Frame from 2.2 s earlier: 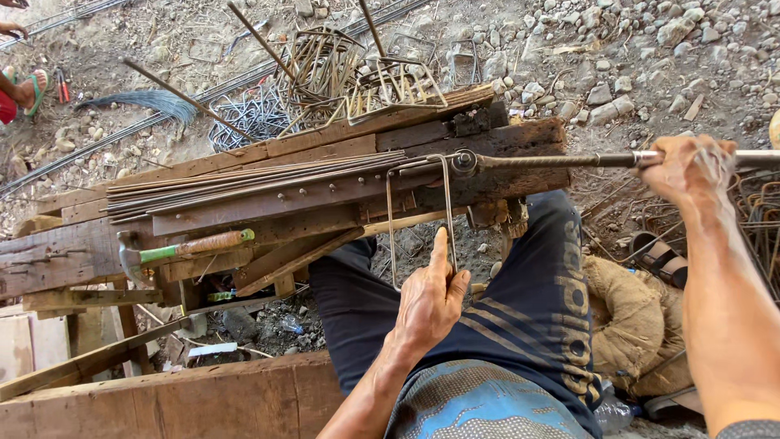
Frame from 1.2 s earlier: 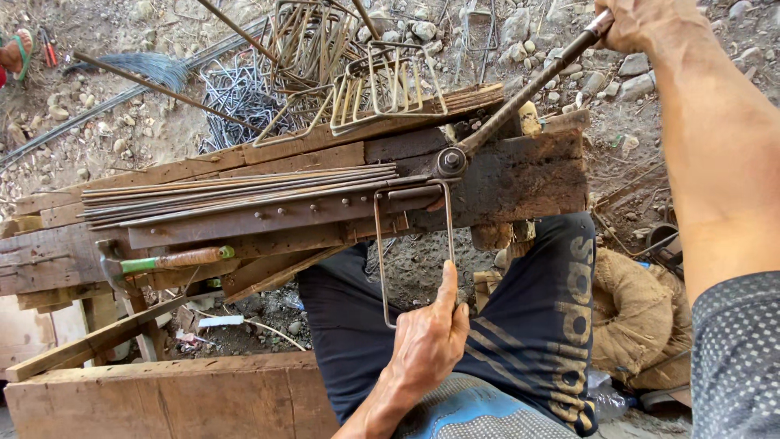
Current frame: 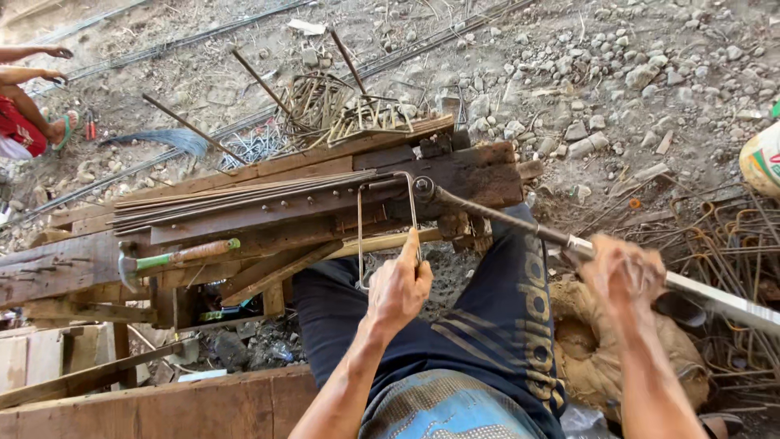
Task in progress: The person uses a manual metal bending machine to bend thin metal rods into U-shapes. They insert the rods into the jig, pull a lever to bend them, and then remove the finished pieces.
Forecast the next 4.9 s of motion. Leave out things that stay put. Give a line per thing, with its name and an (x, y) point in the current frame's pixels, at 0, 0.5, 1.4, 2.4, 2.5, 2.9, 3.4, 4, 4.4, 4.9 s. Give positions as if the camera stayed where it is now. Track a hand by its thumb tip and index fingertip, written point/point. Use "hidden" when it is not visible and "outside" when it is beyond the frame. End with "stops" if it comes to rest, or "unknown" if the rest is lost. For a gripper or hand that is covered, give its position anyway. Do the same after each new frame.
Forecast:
long metal bending lever: (570, 243) (583, 193) (590, 211) (601, 208) (601, 210) (604, 206) (600, 197) (600, 184) (608, 182) (546, 122)
rectangular bent metal rod: (388, 229) (388, 144) hidden hidden hidden hidden hidden hidden hidden hidden
thin metal rod: hidden hidden hidden hidden hidden (245, 191) (246, 180) (248, 181) (253, 184) (270, 172)
left hand: (423, 265)/(412, 225) (396, 133)/(407, 114) (265, 161)/(253, 155) (264, 194)/(263, 184) (270, 197)/(265, 184) (267, 193)/(263, 186) (271, 193)/(266, 191) (268, 184)/(269, 169) (270, 181)/(269, 178) (289, 175)/(295, 167)
right hand: (572, 245)/(597, 266) (598, 185)/(611, 211) (599, 206)/(610, 222) (597, 213)/(613, 222) (601, 215)/(615, 222) (604, 211)/(617, 220) (599, 198)/(613, 208) (599, 184)/(610, 192) (606, 186)/(616, 194) (551, 147)/(544, 107)

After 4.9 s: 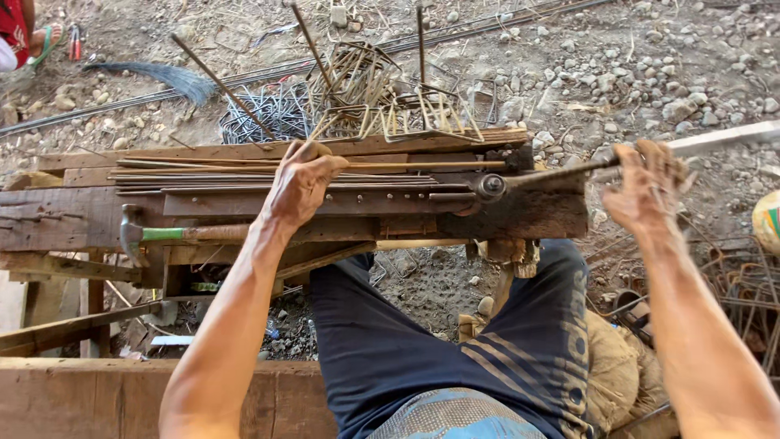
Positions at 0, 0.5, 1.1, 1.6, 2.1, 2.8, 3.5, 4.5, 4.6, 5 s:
long metal bending lever: (615, 160) (594, 105) (594, 105) (594, 105) (594, 105) (595, 105) (642, 173) (651, 252) (652, 224) (596, 107)
thin metal rod: (319, 165) (341, 186) (329, 193) (324, 196) (328, 195) (312, 194) stops
left hand: (339, 171)/(347, 163) (346, 191)/(350, 191) (344, 194)/(345, 195) (343, 193)/(347, 195) (336, 193)/(343, 194) (326, 198)/(344, 192) (335, 194)/(339, 185) (348, 205)/(348, 185) (350, 203)/(347, 185) (340, 192)/(339, 191)
right hand: (616, 188)/(619, 143) (519, 187)/(517, 187) (493, 189)/(494, 188) (494, 188)/(496, 188) (506, 187)/(504, 183) (603, 114)/(599, 101) (644, 168)/(669, 189) (619, 306)/(677, 270) (610, 302)/(661, 271) (573, 317)/(590, 297)

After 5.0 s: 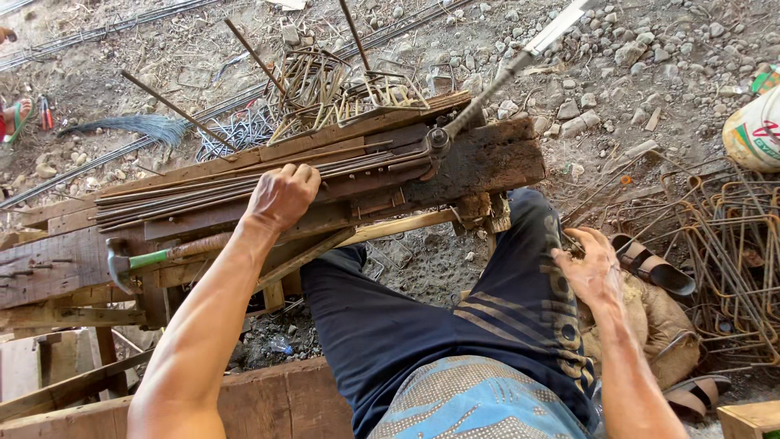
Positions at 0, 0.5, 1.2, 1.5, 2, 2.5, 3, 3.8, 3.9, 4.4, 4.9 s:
long metal bending lever: (528, 52) (523, 62) (523, 62) (523, 62) (523, 62) (523, 62) (520, 50) (546, 65) (555, 67) (610, 162) (599, 155)
thin metal rod: (280, 190) (427, 114) (568, 133) (444, 167) (492, 137) (494, 137) (492, 137) (494, 149) (496, 155) (461, 213) (465, 238)
left hand: (310, 181)/(309, 180) (405, 140)/(411, 137) (380, 222)/(383, 209) (299, 201)/(298, 189) (322, 189)/(323, 178) (331, 199)/(322, 179) (329, 197)/(321, 177) (325, 200)/(319, 180) (325, 201)/(319, 181) (331, 206)/(319, 182) (518, 342)/(524, 341)
right hand: (554, 254)/(567, 233) (487, 236)/(473, 218) (629, 229)/(626, 218) (555, 187)/(553, 178) (535, 131)/(530, 130) (534, 130)/(531, 119) (535, 72)/(510, 56) (544, 86)/(562, 77) (550, 87)/(562, 77) (586, 166)/(626, 170) (577, 159)/(610, 156)

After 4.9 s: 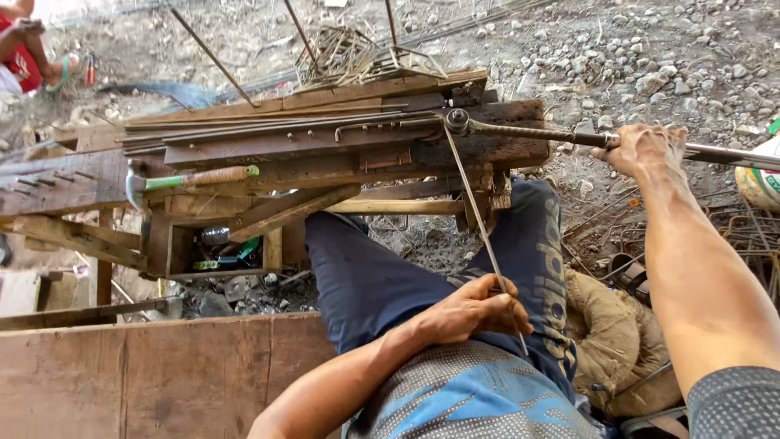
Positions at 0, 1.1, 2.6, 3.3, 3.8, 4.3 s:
long metal bending lever: (609, 141) (610, 171) (614, 160) (547, 46) outside outside
thin metal rod: (469, 189) (452, 208) (399, 134) (418, 138) (421, 130) (444, 104)
left hand: (507, 293)/(513, 295) (470, 327)/(478, 310) (487, 300)/(484, 291) (480, 287)/(479, 283) (481, 280)/(480, 267) (373, 161)/(388, 156)
right hand: (587, 147)/(620, 149) (591, 180)/(624, 189) (594, 169)/(622, 163) (450, 203)/(435, 196) (447, 210)/(442, 199) (560, 151)/(548, 152)

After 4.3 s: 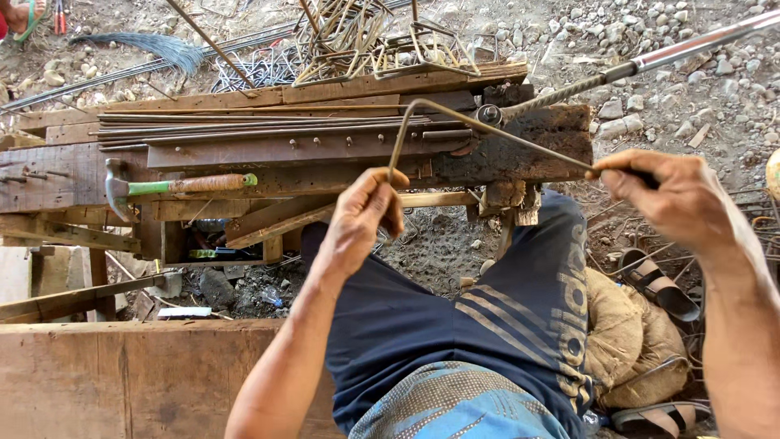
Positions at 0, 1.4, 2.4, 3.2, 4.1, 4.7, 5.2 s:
long metal bending lever: (636, 66) (569, 32) (636, 63) (665, 156) (664, 224) (653, 235) (659, 217)
thin metal rod: (475, 123) (468, 129) stops
left hand: (389, 193)/(406, 187) (417, 203)/(406, 170) (409, 212)/(402, 175) (412, 234)/(416, 212) (416, 239)/(423, 233) (419, 242)/(425, 235) (416, 248)/(407, 208)
right hand: (608, 185)/(591, 181) (588, 72)/(556, 45) (620, 86)/(653, 86) (639, 163)/(679, 156) (627, 209)/(659, 224) (627, 226)/(652, 240) (631, 212)/(656, 223)

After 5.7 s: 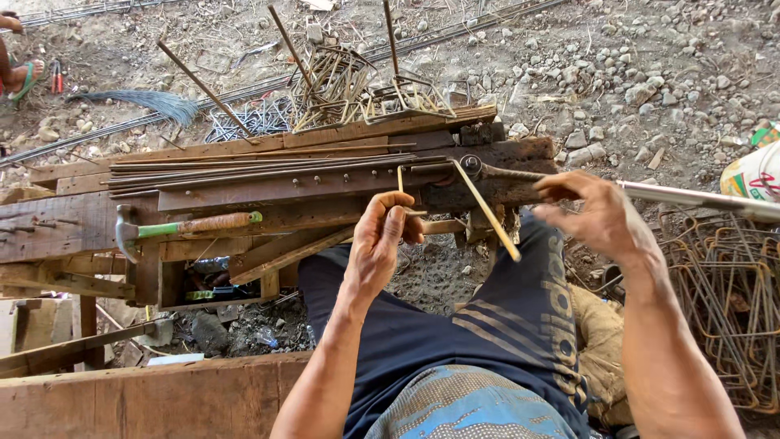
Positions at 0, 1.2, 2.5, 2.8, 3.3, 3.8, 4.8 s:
long metal bending lever: (609, 187) (542, 54) (542, 54) (542, 54) (542, 54) (552, 12) (641, 107)
thin metal rod: (448, 162) (443, 158) (374, 170) (372, 173) (376, 173) (373, 178) (382, 173)
left hand: (398, 213)/(412, 205) (387, 99)/(394, 103) (343, 217)/(340, 197) (344, 216)/(340, 191) (345, 217)/(344, 192) (343, 222)/(336, 196) (441, 220)/(441, 213)
right hand: (541, 216)/(538, 189) (451, 42)/(472, 71) (502, 149)/(485, 151) (489, 150)/(475, 160) (522, 126)/(521, 118) (567, 90)/(559, 85) (597, 140)/(612, 152)

